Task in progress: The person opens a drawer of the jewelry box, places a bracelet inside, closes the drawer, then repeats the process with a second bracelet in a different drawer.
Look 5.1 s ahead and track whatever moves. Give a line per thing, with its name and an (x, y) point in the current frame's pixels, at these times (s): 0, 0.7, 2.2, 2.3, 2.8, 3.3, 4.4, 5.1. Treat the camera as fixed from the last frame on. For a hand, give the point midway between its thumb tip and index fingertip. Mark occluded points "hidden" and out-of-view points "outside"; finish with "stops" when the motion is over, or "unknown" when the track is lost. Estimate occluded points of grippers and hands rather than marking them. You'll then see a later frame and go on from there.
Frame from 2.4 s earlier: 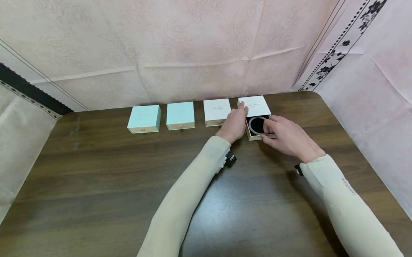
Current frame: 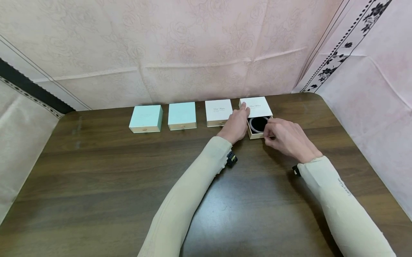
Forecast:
right hand: (267, 139) (266, 136) (264, 132) (264, 131) (263, 130) (263, 129) (261, 125) (261, 124)

